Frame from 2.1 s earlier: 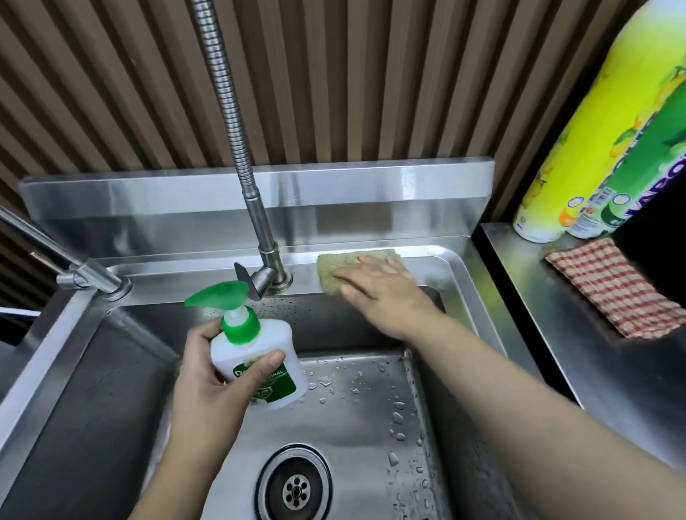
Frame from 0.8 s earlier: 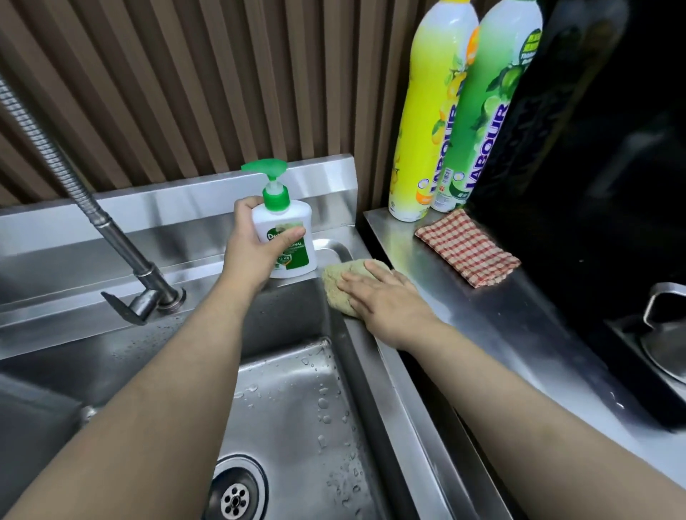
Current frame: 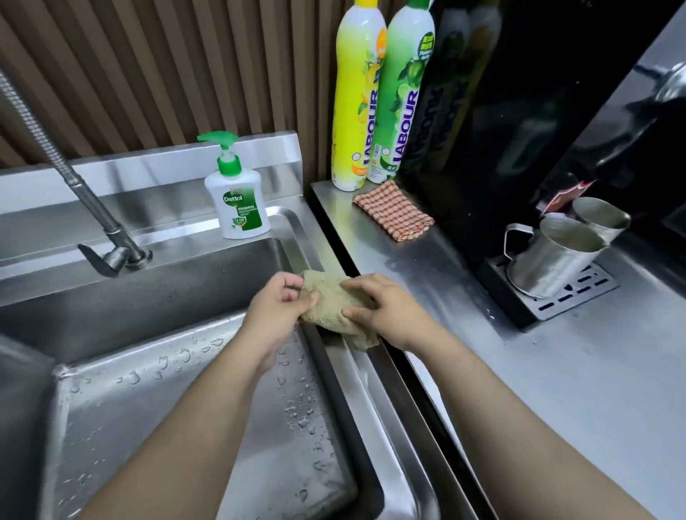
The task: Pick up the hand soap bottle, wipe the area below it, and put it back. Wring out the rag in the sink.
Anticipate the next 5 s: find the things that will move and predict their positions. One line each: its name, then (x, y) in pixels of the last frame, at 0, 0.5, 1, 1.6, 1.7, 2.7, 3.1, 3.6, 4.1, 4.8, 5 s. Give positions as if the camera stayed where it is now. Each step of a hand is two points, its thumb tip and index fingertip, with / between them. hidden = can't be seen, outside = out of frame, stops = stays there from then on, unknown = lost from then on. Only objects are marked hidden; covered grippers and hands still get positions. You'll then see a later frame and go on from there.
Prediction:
olive green rag: (334, 306) (196, 353) (23, 418) (40, 410) (54, 405) (81, 353) (98, 375) (126, 360) (91, 388) (120, 394) (123, 365)
left hand: (319, 296)/(311, 289) (158, 326)/(140, 293) outside (13, 388)/(47, 350) (23, 389)/(60, 349) (55, 353)/(52, 335) (91, 413)/(81, 403) (103, 406)/(93, 345) (44, 405)/(50, 385) (111, 426)/(108, 416) (103, 390)/(101, 362)
right hand: (341, 309)/(339, 277) (189, 315)/(189, 311) (49, 367)/(45, 383) (21, 437)/(71, 359) (15, 473)/(55, 384) (107, 391)/(102, 370) (115, 363)/(108, 352) (134, 394)/(136, 386) (103, 436)/(107, 422) (137, 388)/(130, 375) (151, 374)/(144, 370)

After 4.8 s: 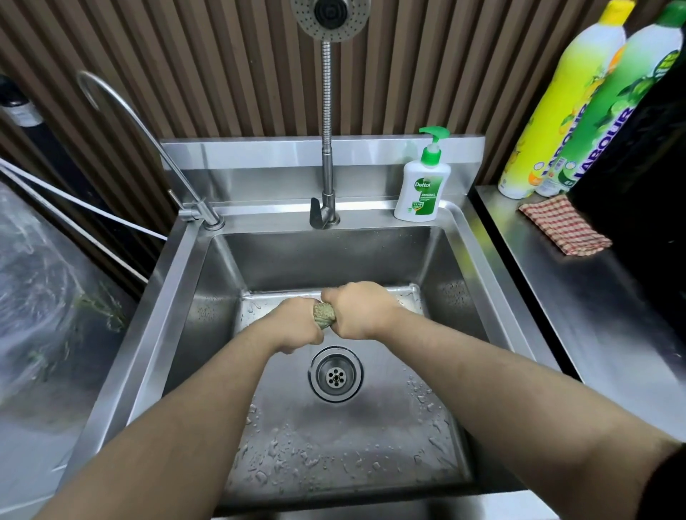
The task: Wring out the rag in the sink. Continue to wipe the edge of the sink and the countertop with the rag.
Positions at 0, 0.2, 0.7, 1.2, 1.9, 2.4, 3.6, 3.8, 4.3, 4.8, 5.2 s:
olive green rag: (324, 314) (329, 294) (331, 299) (327, 300) (363, 292) (420, 307) (561, 302) (553, 292) (515, 276) (479, 239) (484, 247)
left hand: (314, 336)/(318, 327) (312, 308)/(315, 287) (292, 300)/(310, 286) (317, 304)/(320, 304) (353, 279)/(349, 274) (401, 277)/(405, 271) (558, 261)/(559, 267) (545, 248)/(532, 264) (463, 233)/(466, 229) (453, 249)/(454, 230) (448, 239)/(449, 221)
right hand: (336, 314)/(329, 304) (346, 307)/(342, 302) (324, 343)/(344, 322) (344, 306)/(335, 304) (368, 278)/(371, 305) (426, 281)/(427, 301) (569, 287)/(575, 275) (566, 275)/(581, 266) (490, 276)/(496, 255) (464, 243)/(466, 218) (472, 253)/(474, 221)

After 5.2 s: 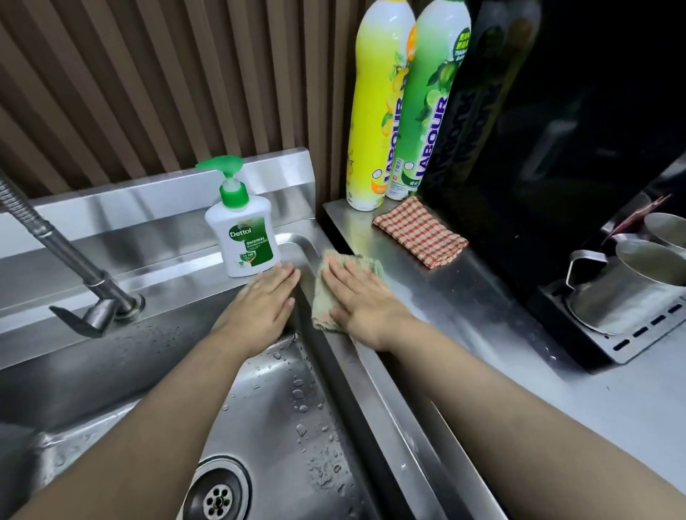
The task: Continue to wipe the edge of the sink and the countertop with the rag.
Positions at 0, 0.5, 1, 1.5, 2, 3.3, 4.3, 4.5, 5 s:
olive green rag: (343, 287) (432, 436) outside outside outside (425, 478) outside outside outside
left hand: (295, 294)/(297, 263) (348, 347)/(353, 309) (426, 433)/(436, 384) (424, 431)/(433, 380) outside/(476, 490) outside outside outside unknown
right hand: (330, 300)/(324, 258) (414, 477)/(401, 424) outside outside outside (418, 512)/(395, 427) outside outside outside

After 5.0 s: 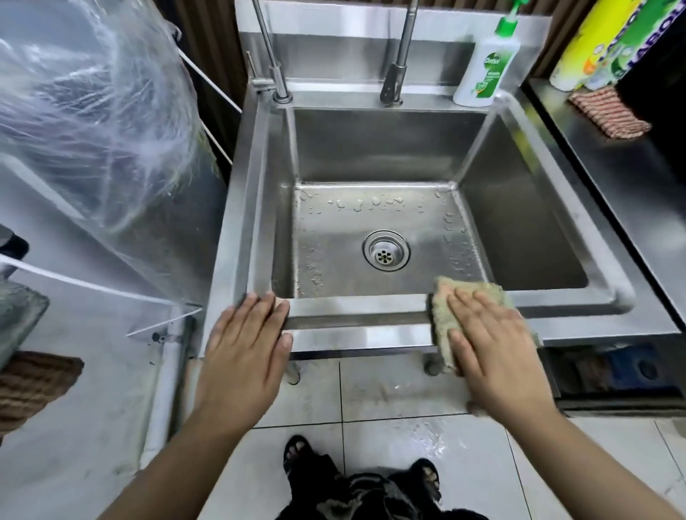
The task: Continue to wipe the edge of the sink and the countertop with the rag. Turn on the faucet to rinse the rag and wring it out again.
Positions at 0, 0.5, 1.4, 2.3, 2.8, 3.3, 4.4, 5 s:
olive green rag: (472, 318) (415, 322) (245, 182) (260, 123) (265, 116) (311, 82) (368, 152) (486, 116)
flexible steel faucet with spray head: (411, 16) (411, 16) (411, 16) (411, 16) (411, 16) (411, 16) (411, 16) outside
left hand: (283, 333)/(281, 307) (243, 331)/(250, 297) (233, 268)/(238, 239) (256, 194)/(258, 179) (265, 150)/(265, 143) (287, 101)/(281, 98) (323, 75)/(326, 69) outside
right hand: (448, 326)/(447, 307) (387, 330)/(391, 307) (228, 184)/(222, 156) (252, 123)/(244, 104) (256, 122)/(254, 103) (290, 90)/(295, 69) (378, 152)/(362, 146) (538, 86)/(479, 91)

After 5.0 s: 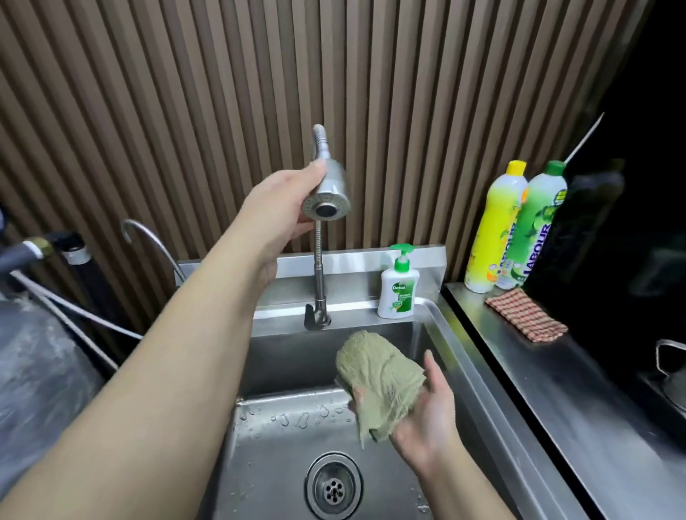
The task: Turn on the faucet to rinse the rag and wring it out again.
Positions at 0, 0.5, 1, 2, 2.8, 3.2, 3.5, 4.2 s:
olive green rag: (378, 381) (364, 331) (369, 388) (377, 402) (370, 392) (372, 401) (352, 441) (344, 450)
flexible steel faucet with spray head: (326, 191) (332, 222) (321, 355) (323, 389) stops
left hand: (326, 157)/(332, 176) (353, 206)/(339, 212) (340, 377)/(325, 331) (327, 412)/(321, 360) (315, 311)/(306, 322) (302, 314)/(302, 326) (306, 386)/(329, 400) (316, 411)/(320, 415)
right hand: (419, 351)/(368, 355) (354, 340)/(357, 302) (382, 350)/(363, 353) (395, 362)/(377, 371) (386, 355)/(365, 360) (386, 364)/(368, 370) (365, 395)/(354, 409) (367, 410)/(371, 418)

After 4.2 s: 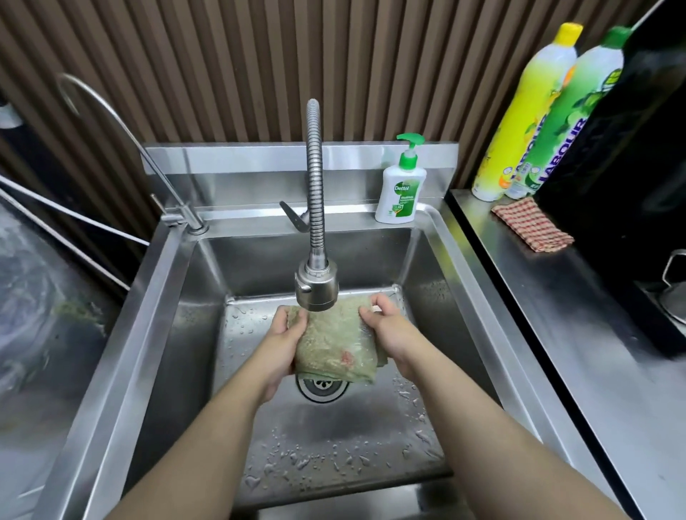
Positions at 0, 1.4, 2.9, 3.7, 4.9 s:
olive green rag: (336, 343) (302, 349) (363, 306) (325, 344) (378, 265)
flexible steel faucet with spray head: (316, 285) (316, 285) (316, 285) (316, 285) (311, 68)
left hand: (308, 308)/(311, 312) (305, 320)/(301, 320) (286, 205)/(303, 211) (315, 322)/(314, 322) (335, 16)/(331, 53)
right hand: (360, 309)/(364, 316) (321, 339)/(301, 327) (374, 286)/(366, 298) (317, 317)/(324, 316) (393, 241)/(387, 246)

